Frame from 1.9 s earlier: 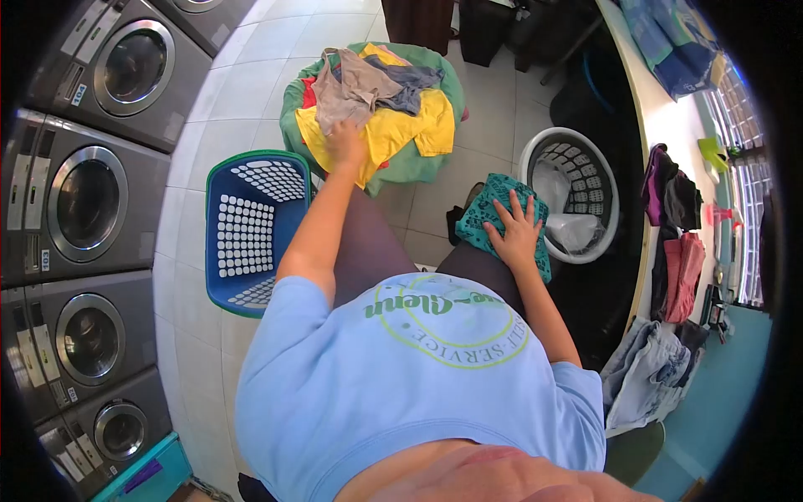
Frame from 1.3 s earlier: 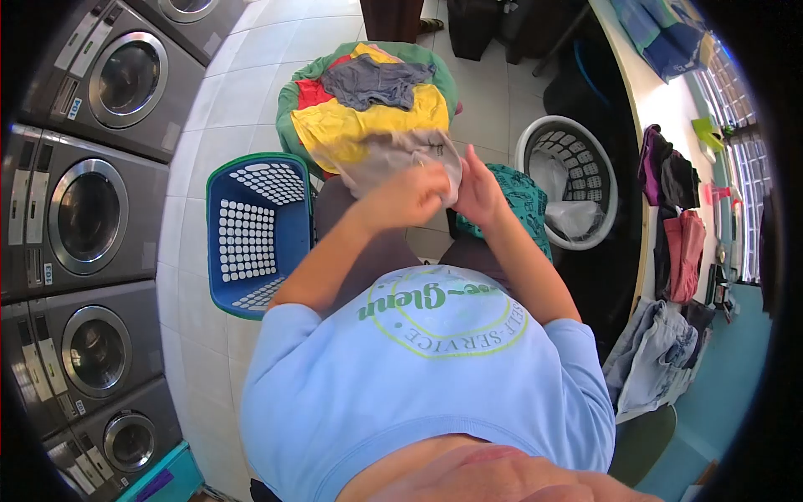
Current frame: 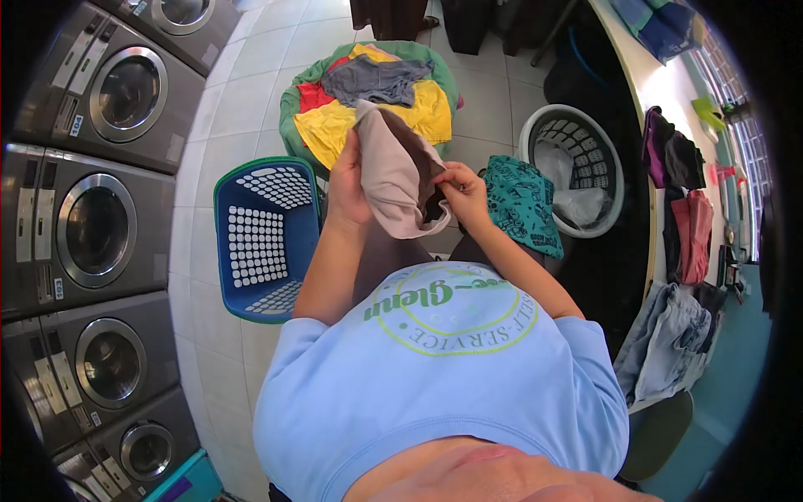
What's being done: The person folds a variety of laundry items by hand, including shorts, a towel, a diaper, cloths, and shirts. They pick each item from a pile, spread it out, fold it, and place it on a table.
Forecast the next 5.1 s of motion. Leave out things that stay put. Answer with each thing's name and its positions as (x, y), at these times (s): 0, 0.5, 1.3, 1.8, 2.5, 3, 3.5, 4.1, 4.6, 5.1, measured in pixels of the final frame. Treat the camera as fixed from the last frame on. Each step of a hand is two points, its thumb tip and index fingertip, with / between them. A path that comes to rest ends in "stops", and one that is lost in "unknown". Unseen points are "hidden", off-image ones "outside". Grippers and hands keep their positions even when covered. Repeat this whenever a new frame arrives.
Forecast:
beige strappy top: (399, 173) (409, 194) (492, 202) (468, 169) (416, 190) (463, 118) (479, 99) (492, 114) (547, 148) (607, 144)
left hand: (350, 133)/(386, 124) (391, 188)/(391, 142) (374, 210)/(369, 192) (313, 110)/(324, 109) (422, 98)/(415, 111) (325, 124)/(329, 110) (334, 90)/(349, 78) (321, 95)/(324, 84) (472, 101)/(455, 85) (519, 90)/(515, 70)
right hand: (440, 181)/(443, 173) (429, 191)/(404, 192) (595, 145)/(569, 130) (588, 83)/(578, 87) (451, 131)/(433, 109) (570, 83)/(565, 75) (574, 71)/(568, 59) (571, 108)/(574, 99) (509, 148)/(513, 119) (573, 172)/(506, 144)

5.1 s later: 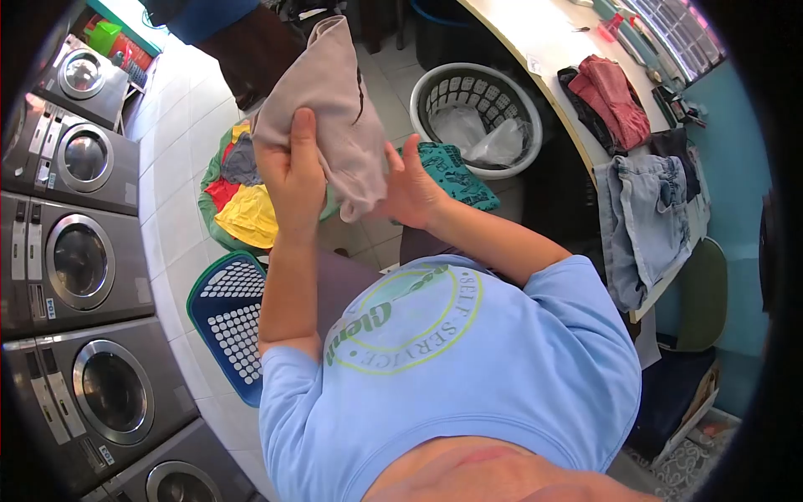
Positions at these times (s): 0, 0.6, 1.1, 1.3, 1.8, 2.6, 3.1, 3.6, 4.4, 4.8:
beige strappy top: (329, 115) (533, 43) (622, 91) (618, 91) (629, 89) (605, 87) (620, 94) stops
gray-blue shorts: (241, 161) (241, 161) (241, 161) (241, 161) (241, 161) (241, 161) (271, 151) (295, 198) (333, 214) (329, 206)
left hand: (301, 112)/(298, 95) (334, 205)/(320, 198) (316, 212)/(320, 211) (310, 213)/(314, 211) (311, 213)/(313, 212) (288, 177)/(285, 175) (300, 172)/(302, 165) (317, 223)/(316, 217) (329, 229)/(325, 221) (284, 229)/(313, 197)
right hand: (426, 131)/(368, 145) (572, 40)/(546, 33) (638, 112)/(633, 107) (636, 111)/(630, 106) (651, 108)/(641, 104) (593, 69)/(612, 61) (514, 67)/(528, 44) (320, 206)/(314, 198) (336, 169)/(315, 186) (360, 163)/(335, 177)

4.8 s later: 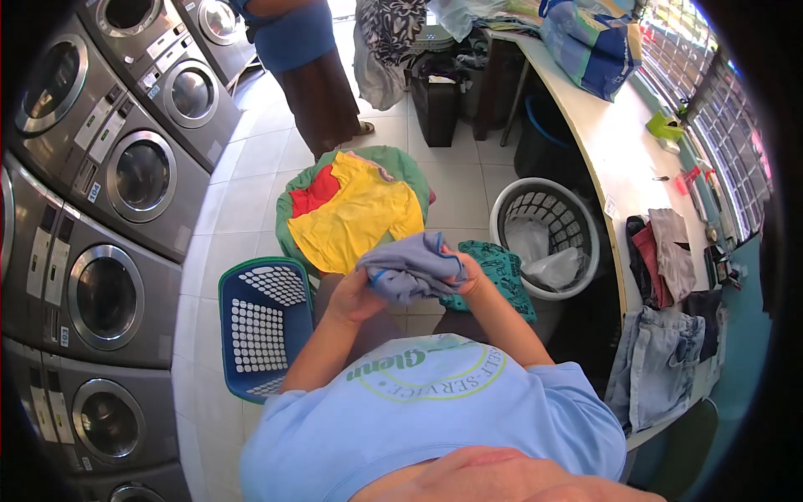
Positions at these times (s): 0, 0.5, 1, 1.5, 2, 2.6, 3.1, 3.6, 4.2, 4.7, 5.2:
gray-blue shorts: (409, 266) (413, 306) (396, 134) (400, 252) (398, 227) (395, 245) (431, 236) (528, 237) (572, 265) (602, 209) (616, 177)
left hand: (365, 267)/(397, 253) (386, 295)/(396, 276) (378, 190)/(372, 165) (377, 253)/(374, 245) (356, 220)/(356, 207) (369, 219)/(361, 210) (398, 258)/(395, 260) (400, 301)/(395, 296) (399, 298)/(395, 293) unknown
right hand: (443, 241)/(416, 243) (426, 322)/(434, 311) (417, 203)/(417, 175) (427, 226)/(430, 221) (440, 202)/(445, 199) (436, 218)/(421, 216) (431, 221)/(433, 204) (549, 208)/(554, 185) (598, 232)/(603, 209) unknown

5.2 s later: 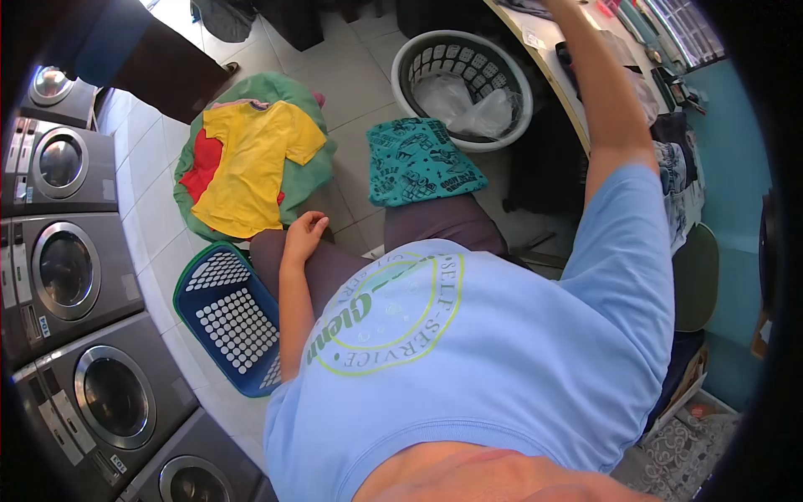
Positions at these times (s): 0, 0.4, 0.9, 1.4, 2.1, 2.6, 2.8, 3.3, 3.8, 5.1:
teal printed shirt: (419, 161) (419, 163) (413, 136) (407, 156) (338, 169) (424, 186) (416, 171) (396, 165) (393, 172) (421, 163)
left hand: (326, 219)/(322, 217) (330, 222)/(325, 218) (331, 222)/(325, 218) (346, 220)/(339, 205) (271, 171)/(268, 158) (378, 251)/(385, 248) (354, 181)/(363, 180) (364, 167)/(368, 167) (333, 158)/(330, 152) (243, 222)/(246, 216)
right hand: outside (448, 162)/(453, 174) (432, 108)/(421, 97) (448, 114)/(442, 106) (440, 100)/(424, 86) (514, 178)/(501, 176) (499, 143)/(485, 139) (435, 161)/(437, 133) (428, 153)/(411, 161) (419, 177)/(415, 145)

